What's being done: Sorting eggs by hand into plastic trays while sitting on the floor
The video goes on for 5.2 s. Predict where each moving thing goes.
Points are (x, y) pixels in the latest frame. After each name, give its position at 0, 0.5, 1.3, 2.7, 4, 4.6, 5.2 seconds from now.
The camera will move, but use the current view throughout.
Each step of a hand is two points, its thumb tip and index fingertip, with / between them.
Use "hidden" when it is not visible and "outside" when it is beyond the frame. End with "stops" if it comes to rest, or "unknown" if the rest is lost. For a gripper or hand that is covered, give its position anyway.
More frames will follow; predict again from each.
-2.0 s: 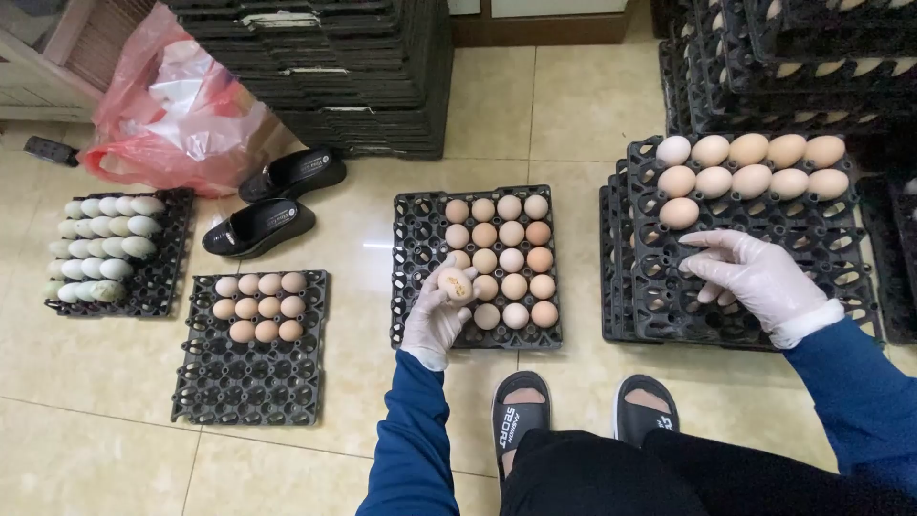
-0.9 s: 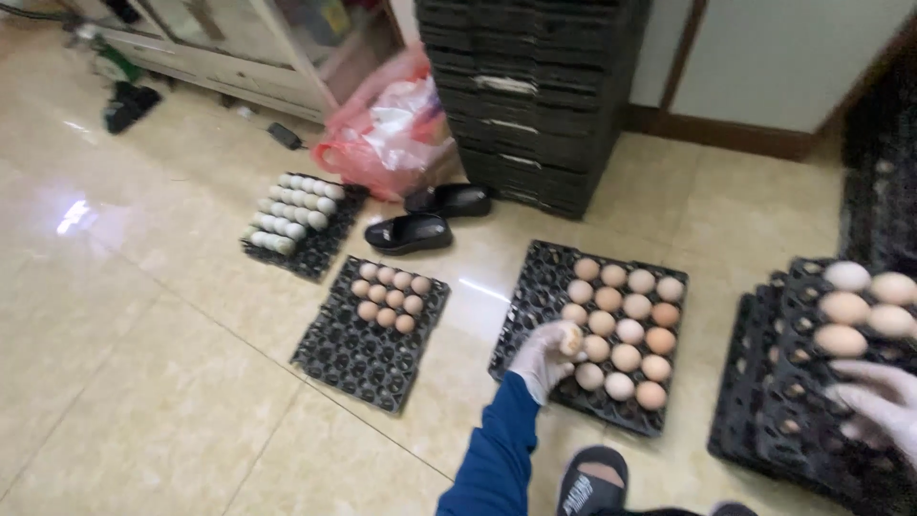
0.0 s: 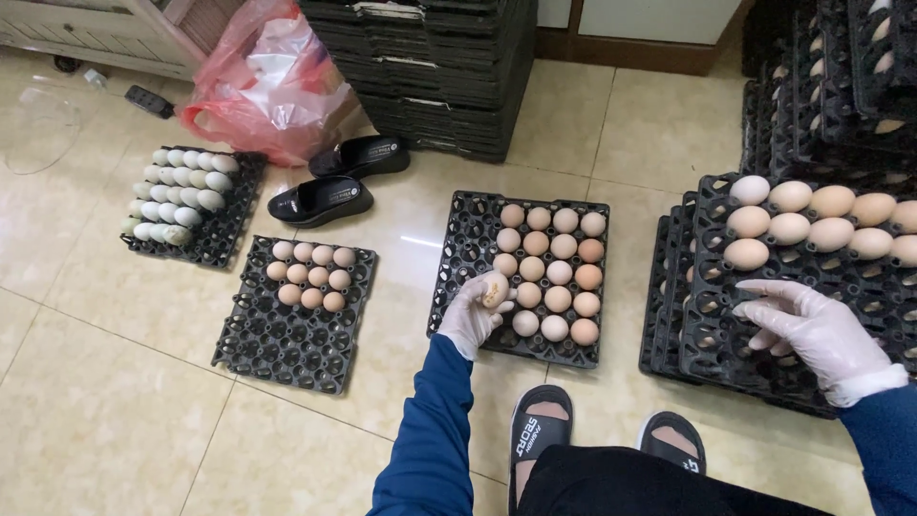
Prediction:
brown egg: (745, 254) (745, 254) (745, 254) (745, 254) (731, 253) (731, 247) (634, 331)
left hand: (481, 286)/(493, 271) (487, 284)/(493, 278) (483, 278)/(485, 273) (472, 303)/(470, 297) (582, 321)/(584, 323) (616, 338)/(617, 317) (640, 362)/(634, 309)
right hand: (751, 310)/(744, 292) (748, 311)/(735, 292) (746, 308)/(734, 291) (743, 312)/(733, 294) (722, 256)/(741, 244) (729, 252)/(736, 230) (622, 345)/(621, 289)

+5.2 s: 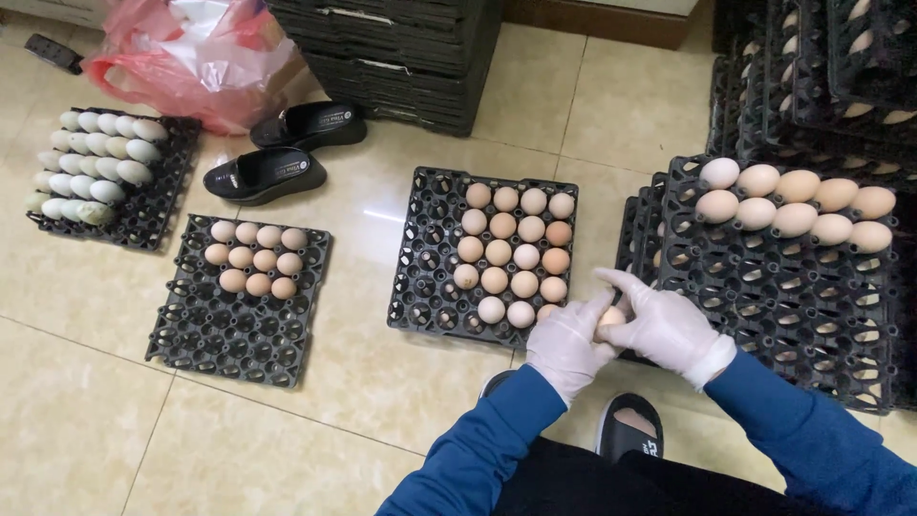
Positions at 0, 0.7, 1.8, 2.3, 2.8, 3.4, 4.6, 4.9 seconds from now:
brown egg: (610, 321) (462, 306) stops
brown egg: (870, 236) (870, 236) (872, 227) (864, 234) (800, 224) (579, 313) (431, 306) (433, 304)
left hand: (615, 353)/(611, 298) (482, 314)/(456, 284) (475, 317)/(456, 283) (540, 337)/(540, 299) (589, 322)/(595, 276) (579, 329)/(579, 286) (439, 311)/(422, 287) (439, 313)/(422, 281)
right hand: (599, 337)/(599, 276) (607, 335)/(597, 291) (873, 223)/(895, 205) (859, 235)/(874, 228) (803, 228)/(833, 184) (577, 336)/(571, 265) (774, 241)/(781, 227) (849, 232)/(866, 221)

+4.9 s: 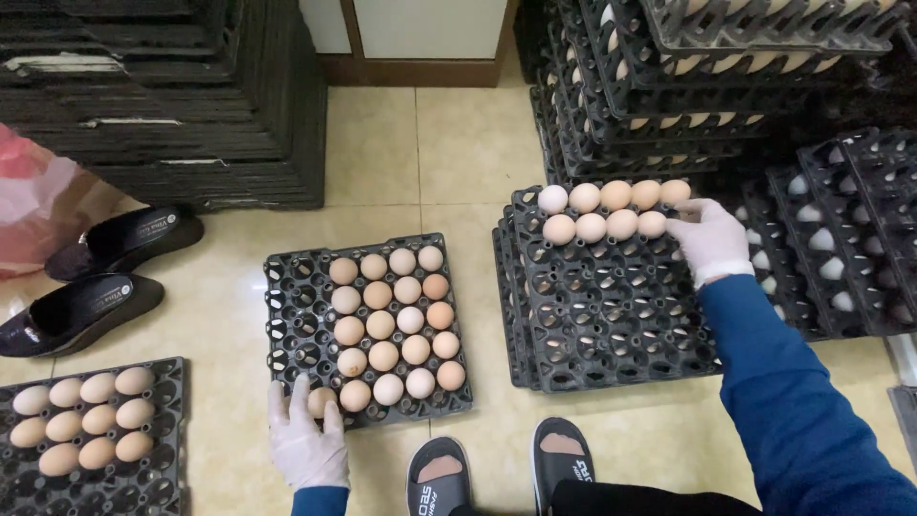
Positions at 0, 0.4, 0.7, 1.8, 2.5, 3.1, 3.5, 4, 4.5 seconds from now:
brown egg: (652, 224) (659, 223) (650, 214) (359, 373) (328, 357) (319, 362) stops
brown egg: (622, 224) (622, 224) (622, 224) (622, 224) (622, 224) (623, 219) (632, 219) (518, 304) (476, 348)
left hand: (331, 409)/(301, 381) (389, 401)/(370, 364) (444, 375)/(432, 342) (380, 378)/(344, 357) (343, 363)/(318, 344) (330, 372)/(303, 345) (371, 372)/(358, 335) (506, 344)/(472, 279) (488, 368)/(468, 313)
right hand: (669, 222)/(679, 208) (654, 224)/(665, 213) (651, 218)/(667, 182) (483, 382)/(461, 341) (537, 308)/(524, 274) (632, 221)/(637, 205) (632, 218)/(648, 204) (531, 321)/(518, 256) (493, 370)/(467, 302)

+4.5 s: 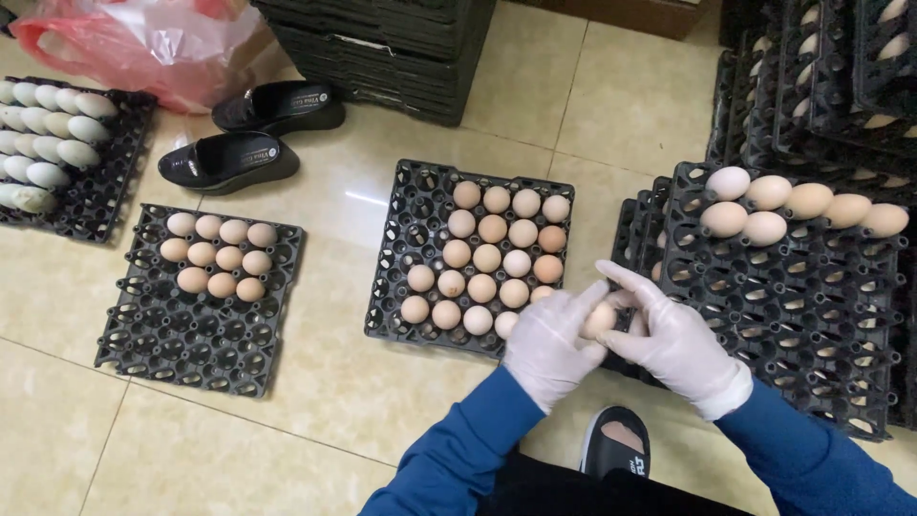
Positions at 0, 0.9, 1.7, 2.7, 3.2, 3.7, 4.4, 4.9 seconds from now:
brown egg: (598, 320) (427, 248) (435, 246) stops
brown egg: (764, 228) (764, 228) (768, 228) (619, 321) (433, 214) (433, 218) (441, 215) (441, 215)
brown egg: (724, 219) (724, 219) (724, 219) (724, 219) (724, 219) (724, 219) (729, 219) (740, 230)
left hand: (602, 344)/(603, 282) (441, 260)/(423, 232) (485, 289)/(476, 249) (617, 336)/(624, 287) (451, 222)/(428, 191) (442, 227)/(429, 204) (512, 264)/(505, 221) (614, 308)/(625, 257)
right hand: (611, 348)/(603, 271) (682, 292)/(682, 248) (762, 233)/(783, 220) (619, 339)/(615, 276) (649, 313)/(646, 262) (708, 278)/(715, 240) (722, 226)/(735, 208) (768, 236)/(752, 204)

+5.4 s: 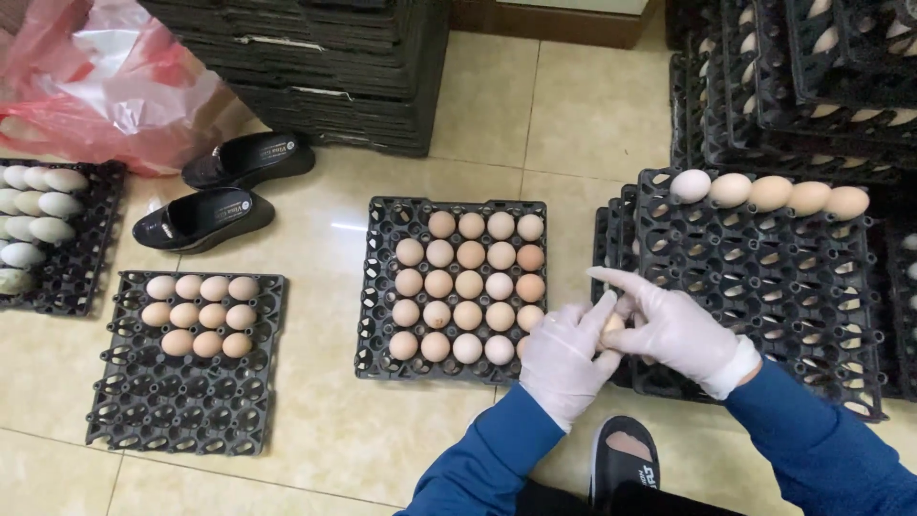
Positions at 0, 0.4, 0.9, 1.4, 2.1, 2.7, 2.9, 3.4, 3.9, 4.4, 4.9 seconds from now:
brown egg: (609, 330) (448, 250) (411, 221) stops
brown egg: (847, 202) (847, 202) (847, 202) (847, 202) (843, 191) (654, 292) (619, 319) (459, 258) (374, 210) (378, 218) (376, 220)
left hand: (612, 351)/(612, 290) (468, 255)/(438, 222) (419, 225)/(402, 205) (420, 236)/(402, 215) (475, 268)/(466, 221) (633, 323)/(620, 251) (616, 345)/(614, 282) (487, 263)/(449, 232) (387, 214)/(367, 198) (390, 223)/(372, 205) (407, 229)/(396, 199)
right hand: (611, 343)/(598, 279) (617, 329)/(603, 270) (723, 251)/(709, 221) (876, 218)/(891, 196) (826, 200)/(846, 182) (657, 311)/(653, 245) (623, 341)/(608, 269) (616, 331)/(608, 265) (665, 289)/(650, 239) (836, 197)/(850, 173) (794, 203)/(809, 184)

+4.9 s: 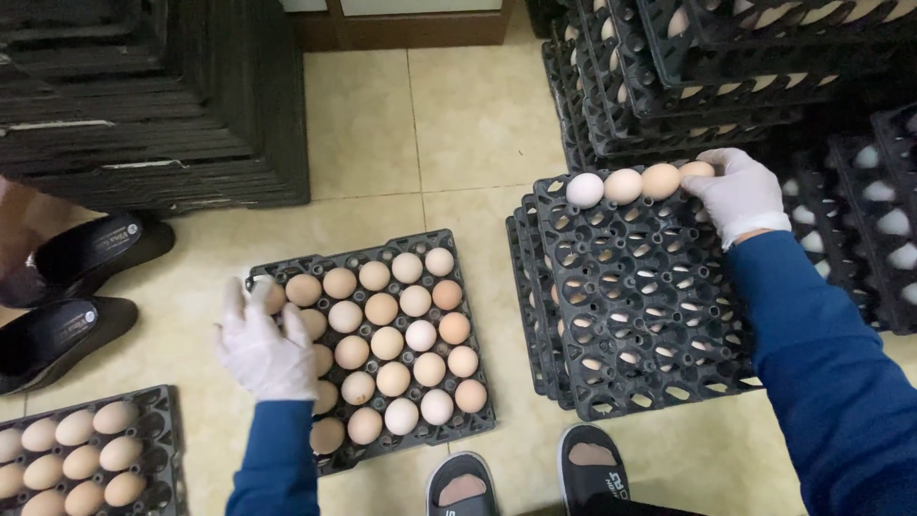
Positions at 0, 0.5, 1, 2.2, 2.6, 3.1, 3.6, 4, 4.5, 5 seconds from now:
brown egg: (696, 176) (687, 196) (541, 371) (258, 324) (270, 327) (266, 336) stops
brown egg: (661, 181) (661, 181) (661, 181) (661, 181) (661, 181) (651, 179) (634, 206) (509, 384) (370, 442) (262, 378)
left hand: (291, 310)/(265, 282) (443, 350)/(428, 314) (561, 395)/(537, 325) (273, 324)/(246, 307) (279, 332)/(250, 310) (292, 331)/(257, 307) (450, 380)/(452, 361) (521, 401)/(495, 334) (404, 416)/(379, 383) (286, 374)/(249, 355)
right hand: (691, 184)/(701, 160) (706, 197)/(708, 160) (545, 380)/(528, 283) (683, 209)/(684, 179) (674, 185)/(678, 161) (648, 191)/(657, 161) (647, 211)/(654, 164) (533, 389)/(502, 308) (514, 411)/(479, 347) (530, 378)/(506, 338)

